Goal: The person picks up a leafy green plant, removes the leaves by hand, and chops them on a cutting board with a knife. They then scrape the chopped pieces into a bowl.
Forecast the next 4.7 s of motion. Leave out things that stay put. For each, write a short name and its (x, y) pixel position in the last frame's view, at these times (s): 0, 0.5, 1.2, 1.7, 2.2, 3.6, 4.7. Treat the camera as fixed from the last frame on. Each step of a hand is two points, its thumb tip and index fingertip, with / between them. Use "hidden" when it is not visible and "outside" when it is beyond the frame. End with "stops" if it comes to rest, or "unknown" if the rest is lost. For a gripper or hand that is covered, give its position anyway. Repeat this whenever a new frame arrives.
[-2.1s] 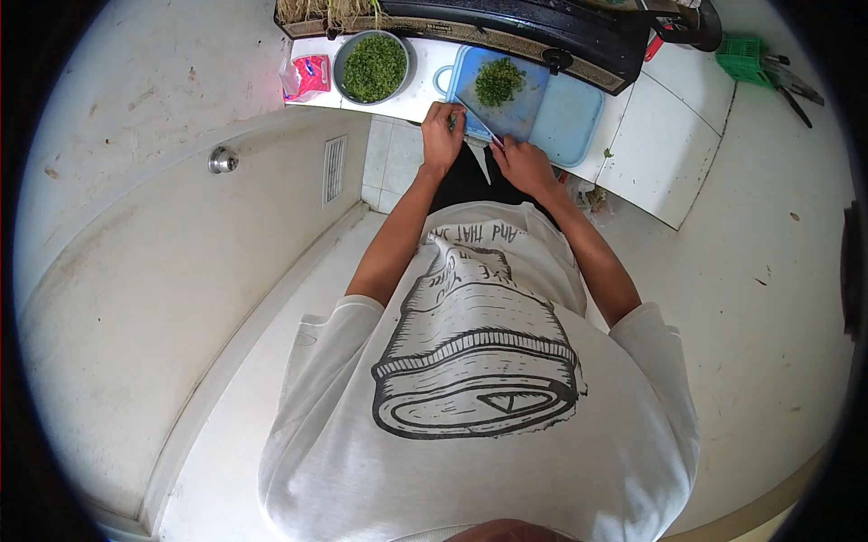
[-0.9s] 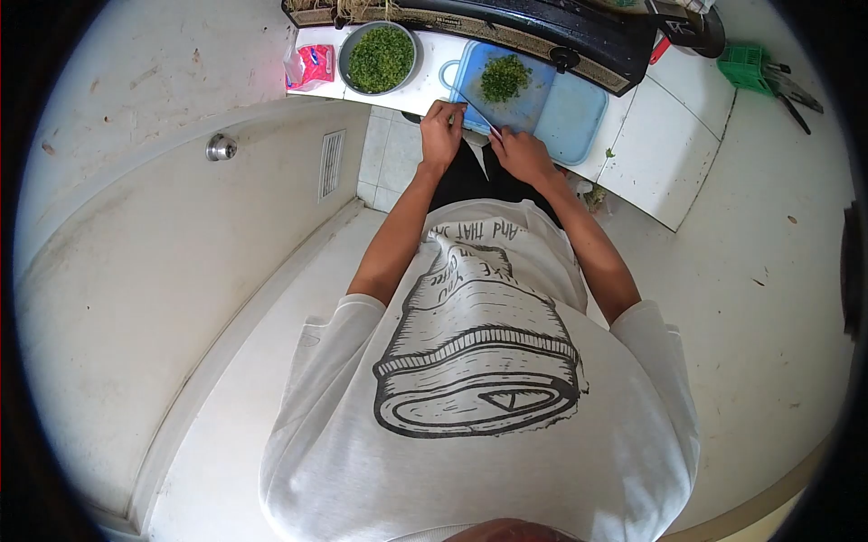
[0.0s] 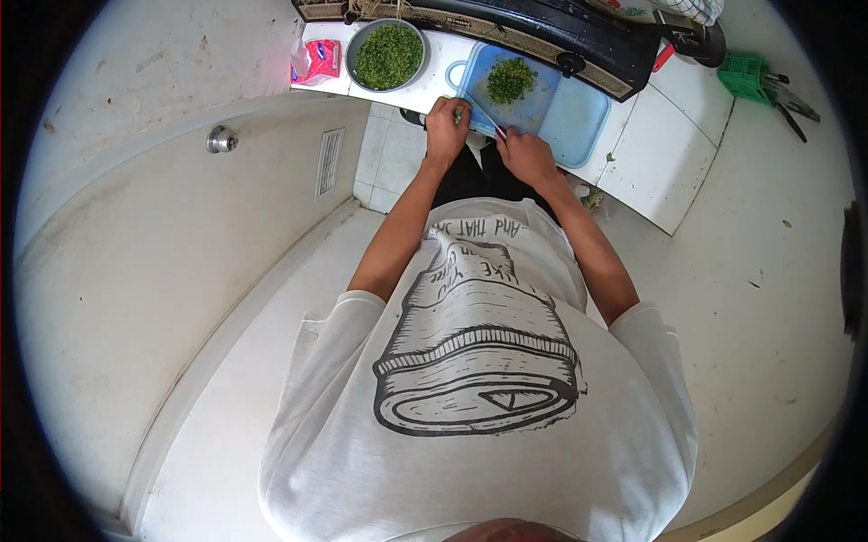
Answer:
kitchen knife with red handle: (490, 119) (499, 123) (504, 124) (495, 121) (505, 121) (495, 123) (506, 126)
right hand: (498, 140)/(512, 142) (509, 147)/(523, 149) (514, 148)/(527, 152) (502, 139)/(515, 143) (515, 147)/(528, 149) (504, 145)/(516, 145) (512, 148)/(523, 150)

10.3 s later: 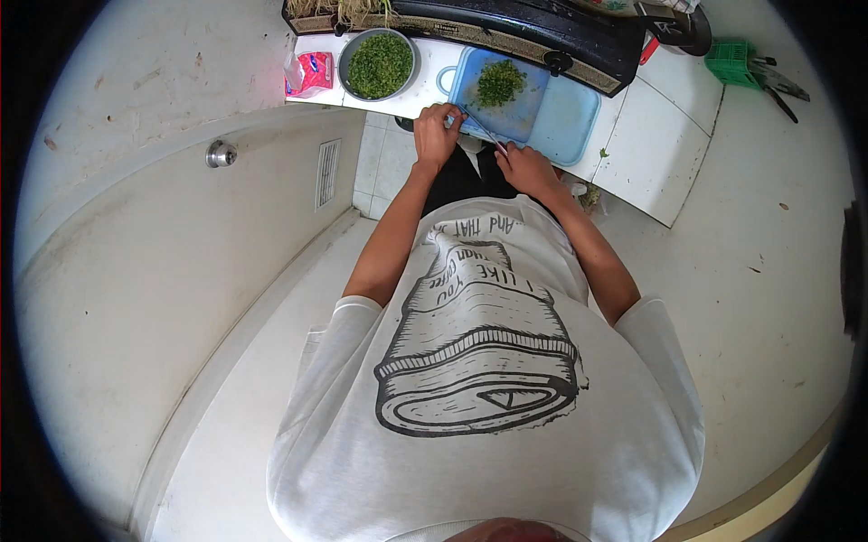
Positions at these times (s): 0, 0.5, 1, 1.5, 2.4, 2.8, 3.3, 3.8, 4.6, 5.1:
left hand: (463, 117)/(458, 114) (461, 120)/(462, 116) (463, 119)/(463, 116) (463, 117)/(461, 113) (464, 129)/(466, 118) (465, 131)/(467, 118) (464, 135)/(466, 118) stops

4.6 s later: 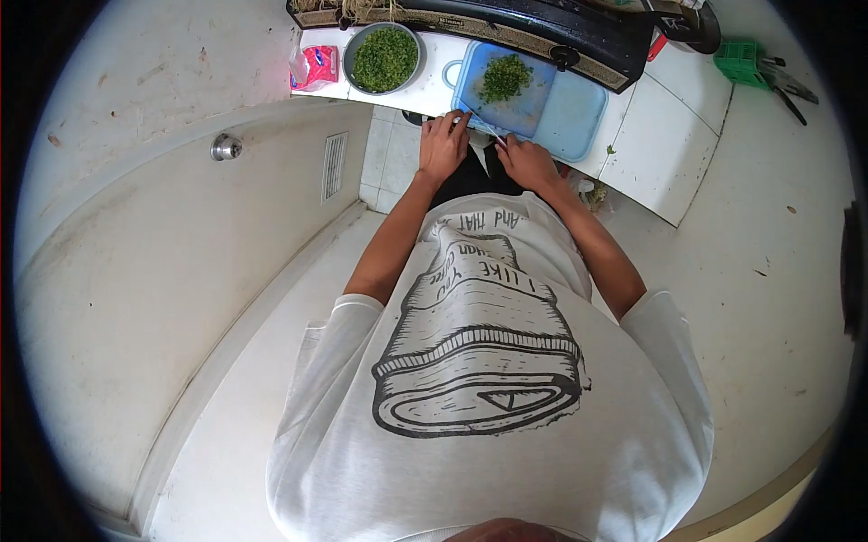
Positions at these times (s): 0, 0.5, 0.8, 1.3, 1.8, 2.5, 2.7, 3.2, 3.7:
kitchen knife with red handle: (490, 130) (498, 125) (501, 120) (513, 123) (520, 123) (530, 117) (541, 113) (535, 120) (509, 127)
left hand: (463, 135)/(470, 115) (463, 133)/(469, 114) (461, 127)/(464, 109) (473, 129)/(483, 100) (480, 133)/(500, 92) (478, 110)/(484, 64) (489, 114)/(490, 63) (481, 117)/(481, 70) (444, 112)/(439, 94)
right hand: (501, 150)/(513, 144) (505, 140)/(519, 138) (506, 136)/(522, 134) (509, 134)/(522, 137) (530, 140)/(538, 133) (543, 143)/(551, 137) (541, 130)/(543, 138) (542, 134)/(535, 152) (515, 142)/(525, 141)

